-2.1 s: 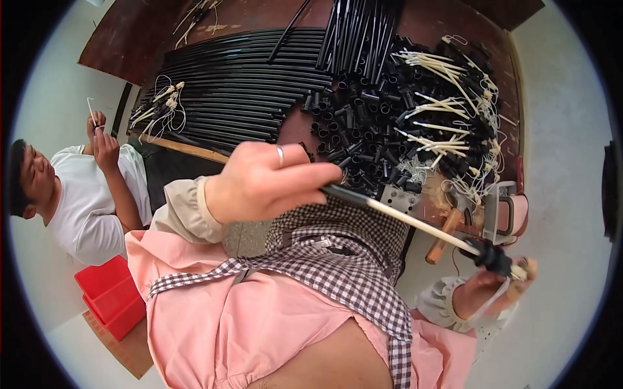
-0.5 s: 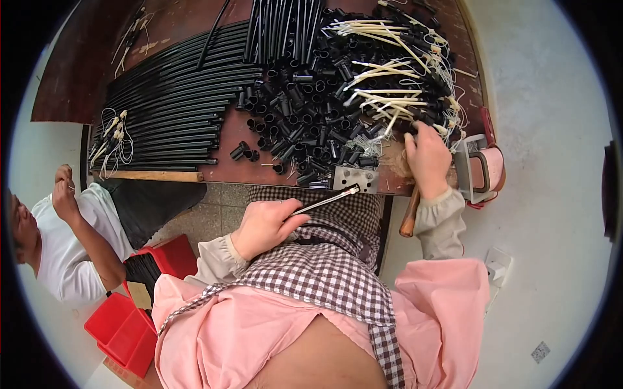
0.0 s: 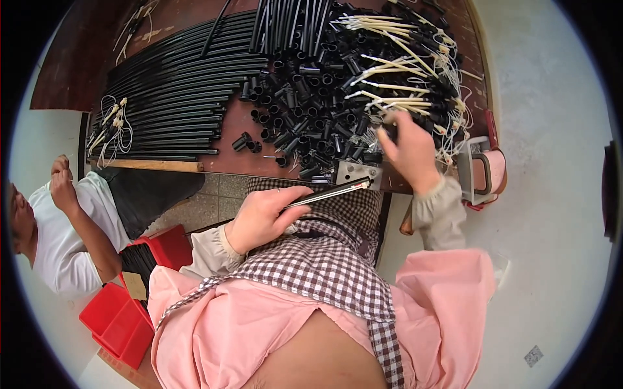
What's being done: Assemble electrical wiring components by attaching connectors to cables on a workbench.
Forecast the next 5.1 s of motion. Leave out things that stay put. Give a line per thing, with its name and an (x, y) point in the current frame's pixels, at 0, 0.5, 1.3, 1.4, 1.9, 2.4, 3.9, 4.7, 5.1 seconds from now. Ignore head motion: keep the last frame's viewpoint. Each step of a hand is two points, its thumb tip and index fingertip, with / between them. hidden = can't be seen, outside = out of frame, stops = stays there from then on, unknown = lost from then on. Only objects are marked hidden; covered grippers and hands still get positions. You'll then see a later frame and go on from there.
long black tube: (268, 211) (293, 222) (282, 199) (282, 198) (282, 186) (302, 168) (303, 177) (301, 196) (257, 204)
black plastic end cap: (389, 128) (412, 213) (365, 163) (364, 155) (368, 129) (362, 94) (374, 96) (382, 131) (363, 166)
left hand: (307, 211)/(307, 192) (327, 233)/(314, 222) (319, 191)/(305, 197) (317, 189)/(307, 193) (318, 173)/(313, 169) (337, 157)/(341, 154) (347, 174)/(345, 167) (334, 181)/(338, 191) (317, 188)/(314, 179)
right hand: (384, 130)/(390, 122) (398, 220)/(400, 205) (384, 170)/(385, 146) (380, 164)/(385, 136) (381, 135)/(373, 114) (377, 157)/(363, 128) (356, 181)/(357, 131) (412, 165)/(410, 161) (379, 168)/(377, 163)

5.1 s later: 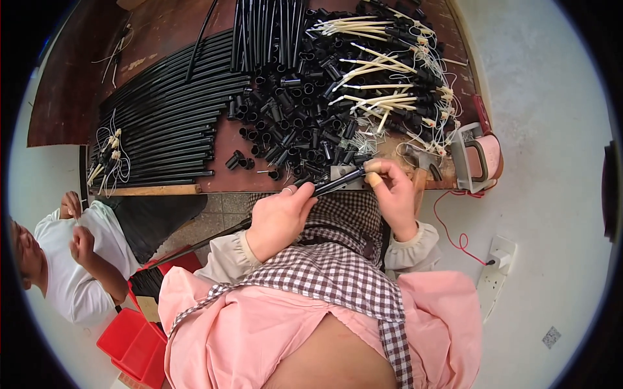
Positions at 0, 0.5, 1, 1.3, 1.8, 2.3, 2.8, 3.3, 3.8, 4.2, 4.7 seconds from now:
long black tube: (255, 222) (259, 220) (253, 217) (246, 215) (309, 237) (290, 105) outside hidden hidden hidden hidden
black plastic end cap: (354, 175) (344, 178) (352, 184) (353, 179) (383, 213) hidden hidden hidden hidden hidden hidden
wooden-handled claw hammer: (420, 183) (420, 183) (414, 200) (430, 258) (401, 182) (391, 217) stops
cream rod with black connector and cord: hidden hidden hidden hidden hidden (417, 104) (448, 79) (298, 191) (301, 269) (302, 241) (356, 219)
left hand: (312, 201)/(307, 193) (310, 200)/(303, 197) (309, 205)/(301, 200) (309, 203)/(301, 199) (328, 234)/(340, 215) (242, 232)/(255, 234) (262, 39)/(244, 29) (301, 204)/(319, 190) (306, 268)/(315, 244) (170, 190)/(165, 178) (178, 191)/(172, 179)
right hand: (371, 175)/(368, 171) (358, 173)/(358, 160) (395, 215)/(412, 199) (399, 257)/(411, 234) (387, 200)/(399, 178) (423, 109)/(425, 91) (455, 98)/(461, 80) (360, 185)/(358, 156) (318, 273)/(309, 260) (363, 263)/(374, 229) (459, 241)/(447, 203)

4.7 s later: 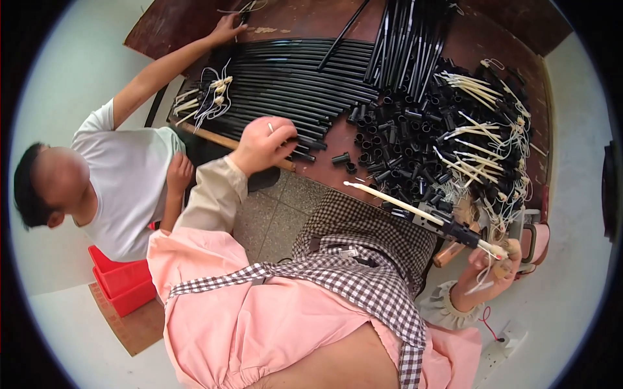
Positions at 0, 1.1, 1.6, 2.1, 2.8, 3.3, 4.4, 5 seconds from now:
long black tube: (258, 144) (349, 210) (341, 219) (320, 214) (345, 223) (281, 225) (296, 220) (285, 227)
cream rod with black connector and cord: (443, 226) (448, 224) (429, 226) (404, 223) (366, 224) hidden hidden hidden
black plastic end cap: (340, 159) (340, 159) (340, 159) (340, 159) (340, 159) (334, 158) (357, 213) (362, 224)
left hand: (293, 144)/(295, 131) (394, 227)/(422, 199) (395, 235)/(421, 211) (384, 229)/(398, 210) (361, 235)/(378, 222) (304, 224)/(301, 220) (325, 230)/(320, 226) (323, 233)/(313, 227)
right hand: (509, 263)/(507, 236) (486, 230)/(477, 218) (453, 225)/(451, 215) (412, 225)/(420, 222) (384, 230)/(386, 212) (336, 163)/(335, 149) (349, 199)/(353, 197) (394, 179)/(394, 175)

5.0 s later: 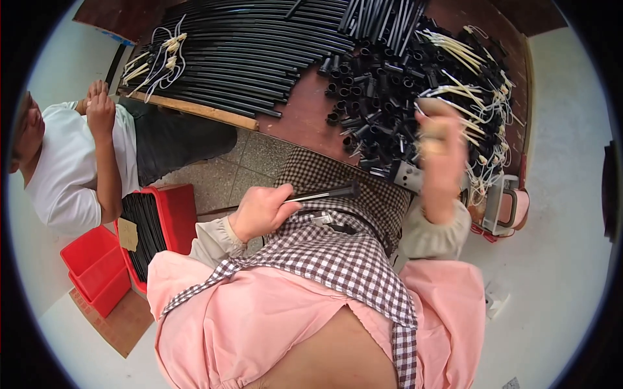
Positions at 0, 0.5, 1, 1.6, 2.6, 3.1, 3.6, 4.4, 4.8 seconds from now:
long black tube: (255, 205) (318, 163) (321, 164) (337, 144) (348, 165) (352, 177) (329, 165) (321, 168) (333, 154)
cream rod with black connector and cord: hidden hidden hidden hidden hidden hidden hidden (172, 167) (310, 101)
black plastic end cap: (343, 192) (416, 173) (419, 173) (416, 157) (420, 158) (419, 168) (423, 172) (419, 171) (420, 168)
left hand: (302, 208)/(289, 201) (384, 174)/(371, 166) (387, 171)/(373, 166) (392, 153)/(381, 146) (405, 168)/(393, 161) (402, 177)/(390, 171) (395, 172)/(382, 166) (391, 172)/(378, 166) (389, 166)/(377, 158)
right hand: (395, 140)/(396, 136) (447, 180)/(450, 174) (453, 194)/(457, 189) (372, 181)/(374, 179) (384, 177)/(376, 170) (361, 171)/(362, 163) (454, 173)/(452, 166) (447, 188)/(464, 168) (446, 217)/(449, 202)

